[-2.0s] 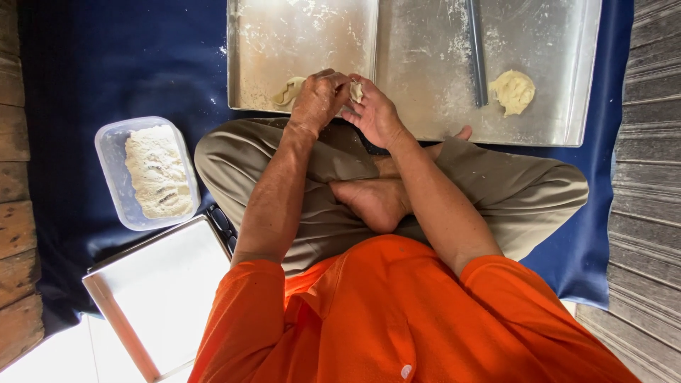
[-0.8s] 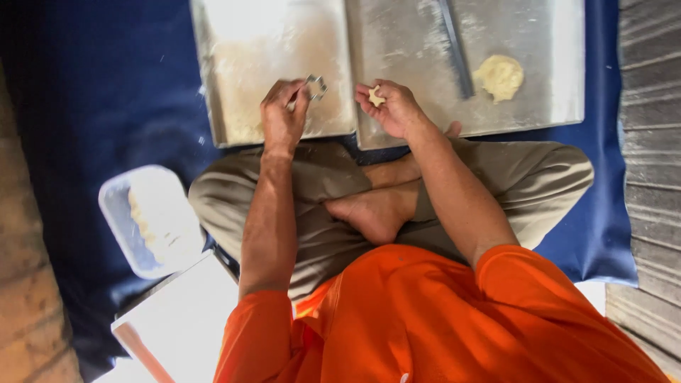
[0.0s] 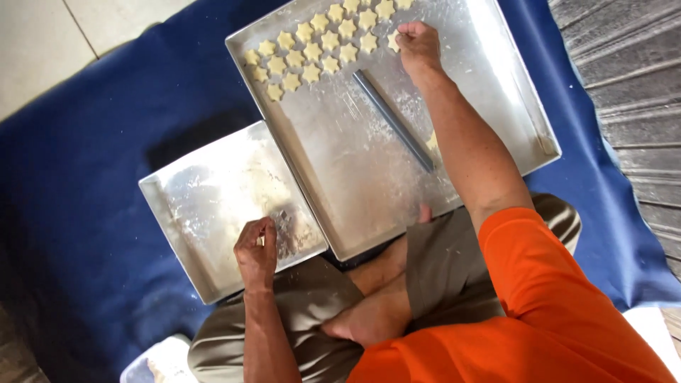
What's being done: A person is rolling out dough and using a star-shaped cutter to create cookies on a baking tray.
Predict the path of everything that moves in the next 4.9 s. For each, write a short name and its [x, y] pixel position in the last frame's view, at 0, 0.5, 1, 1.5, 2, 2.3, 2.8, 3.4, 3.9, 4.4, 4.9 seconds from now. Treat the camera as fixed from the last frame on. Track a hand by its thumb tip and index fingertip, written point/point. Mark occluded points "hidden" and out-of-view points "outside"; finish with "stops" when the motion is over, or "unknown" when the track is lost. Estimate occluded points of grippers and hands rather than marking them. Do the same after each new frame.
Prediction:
metal star-shaped cookie cutter: [265, 234] [264, 231] [268, 218] [220, 226] [216, 223] [226, 248] stops
small piece of dough: [253, 244] [253, 244] [253, 244] [253, 244] [253, 244] [251, 251] [363, 215] [357, 226] [362, 236] stops
left hand: [272, 225]/[271, 220] [274, 222]/[272, 217] [263, 221]/[262, 219] [212, 224]/[215, 228] [243, 225]/[240, 224] [246, 243]/[239, 243] [357, 216]/[357, 214] [360, 223]/[357, 214] [363, 233]/[360, 221] stops
right hand: [399, 38]/[398, 31] [384, 47]/[392, 21] [389, 65]/[391, 45] [414, 152]/[410, 138] [413, 155]/[412, 148] [389, 180]/[384, 176] [365, 223]/[366, 205] [452, 168]/[478, 152] [478, 161]/[472, 158] [481, 164]/[477, 160] [472, 171]/[477, 170]

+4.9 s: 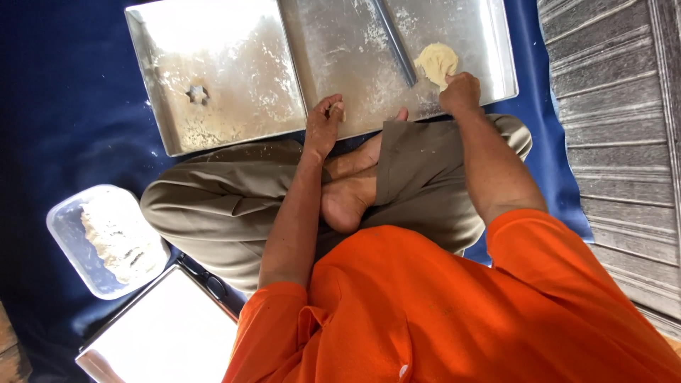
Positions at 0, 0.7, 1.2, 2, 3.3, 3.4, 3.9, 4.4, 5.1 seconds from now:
left hand: [339, 104]/[341, 98] [329, 107]/[336, 98] [339, 108]/[337, 102] [336, 115]/[340, 113] [345, 111]/[347, 108] [346, 110]/[342, 104] [348, 119]/[346, 119] [336, 109]/[332, 96] [341, 114]/[341, 112]
right hand: [447, 81]/[452, 83] [349, 116]/[351, 98] [349, 110]/[345, 105] [346, 101]/[340, 97] [361, 100]/[356, 99] [359, 100]/[350, 96] [357, 107]/[357, 110] [337, 114]/[339, 103] [345, 103]/[345, 105]

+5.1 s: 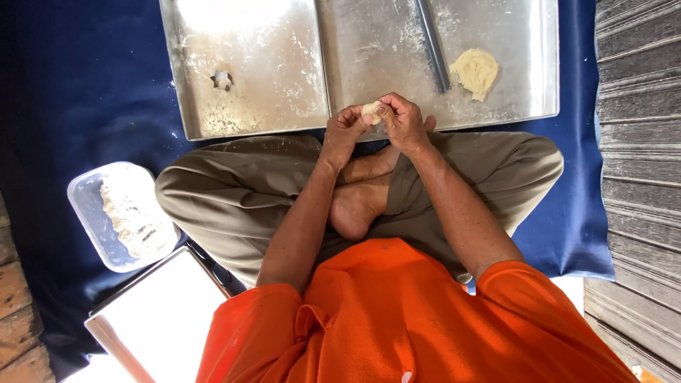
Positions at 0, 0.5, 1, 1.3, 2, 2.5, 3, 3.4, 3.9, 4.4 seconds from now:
left hand: [372, 115]/[371, 112] [366, 110]/[364, 115] [359, 107]/[350, 89] [355, 107]/[358, 99] [364, 115]/[367, 103] [354, 110]/[354, 102] [351, 107]/[362, 112] [352, 107]/[357, 102] [353, 109]/[358, 101] [355, 112]/[355, 100]
right hand: [377, 104]/[376, 106] [378, 113]/[375, 115] [362, 115]/[372, 95] [374, 104]/[369, 102] [381, 97]/[374, 103] [370, 111]/[373, 87] [367, 109]/[364, 110] [368, 104]/[364, 120] [371, 110]/[378, 95] [364, 115]/[366, 112]

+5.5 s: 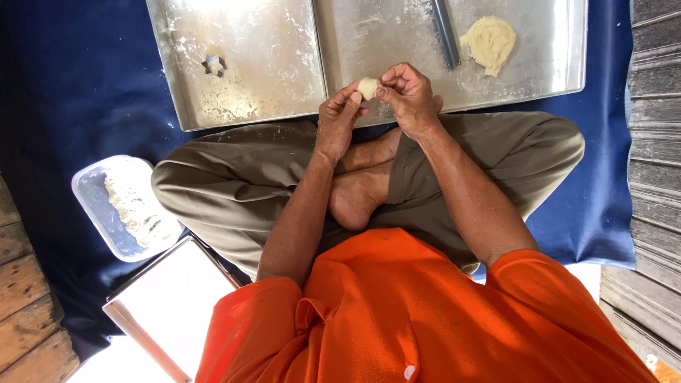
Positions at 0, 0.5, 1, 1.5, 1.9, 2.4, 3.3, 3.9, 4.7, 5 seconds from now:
small piece of dough: [368, 88] [363, 90] [369, 82] [365, 89] [374, 71] [396, 56] [387, 56] [394, 63] [397, 69] [397, 69]
gray rolling pin: [445, 32] [445, 32] [445, 32] [445, 32] [445, 32] [445, 32] [444, 9] [405, 34] [394, 73] [396, 71]
left hand: [359, 95]/[362, 83] [356, 88]/[357, 83] [356, 93]/[360, 83] [343, 84]/[356, 80] [376, 75]/[380, 71] [395, 56]/[396, 56] [383, 71]/[384, 39] [396, 86]/[392, 62] [370, 86]/[367, 69] [383, 73]/[373, 55]
right hand: [375, 88]/[384, 79] [356, 107]/[365, 82] [371, 96]/[370, 72] [370, 94]/[369, 77] [383, 71]/[381, 65] [407, 54]/[401, 52] [460, 24]/outside [443, 63]/[436, 39] [421, 83]/[417, 72] [421, 70]/[417, 63]

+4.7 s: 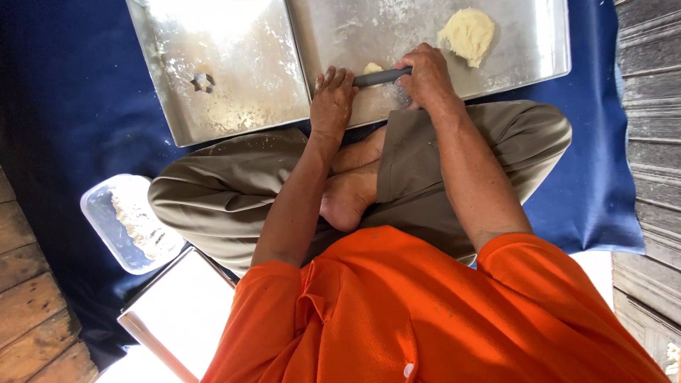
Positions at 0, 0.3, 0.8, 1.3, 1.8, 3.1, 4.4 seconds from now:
left hand: [354, 90]/[350, 74] [366, 77]/[355, 60] [383, 85]/[358, 45] [374, 79]/[361, 50] [370, 83]/[371, 60] [361, 92]/[366, 85] [378, 84]/[356, 46]
right hand: [404, 83]/[398, 73] [402, 71]/[398, 64] [397, 56]/[382, 33] [395, 67]/[381, 55] [398, 70]/[389, 65] [403, 86]/[401, 83] [393, 81]/[390, 76]

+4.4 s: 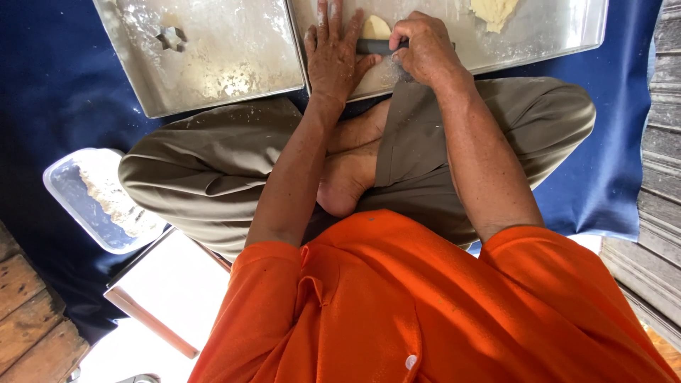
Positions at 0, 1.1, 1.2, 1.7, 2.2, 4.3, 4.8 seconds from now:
gray rolling pin: [381, 47] [384, 26] [384, 20] [387, 27] [387, 43] [384, 18] [388, 48]
left hand: [381, 57]/[357, 10] [372, 51]/[352, 11] [367, 35]/[353, 0] [368, 37]/outside [367, 71]/[363, 36] outside [371, 54]/[353, 21]
right hand: [398, 56]/[396, 50] [405, 16]/outside [405, 3]/outside outside [408, 35]/[413, 15] outside [409, 52]/[412, 13]

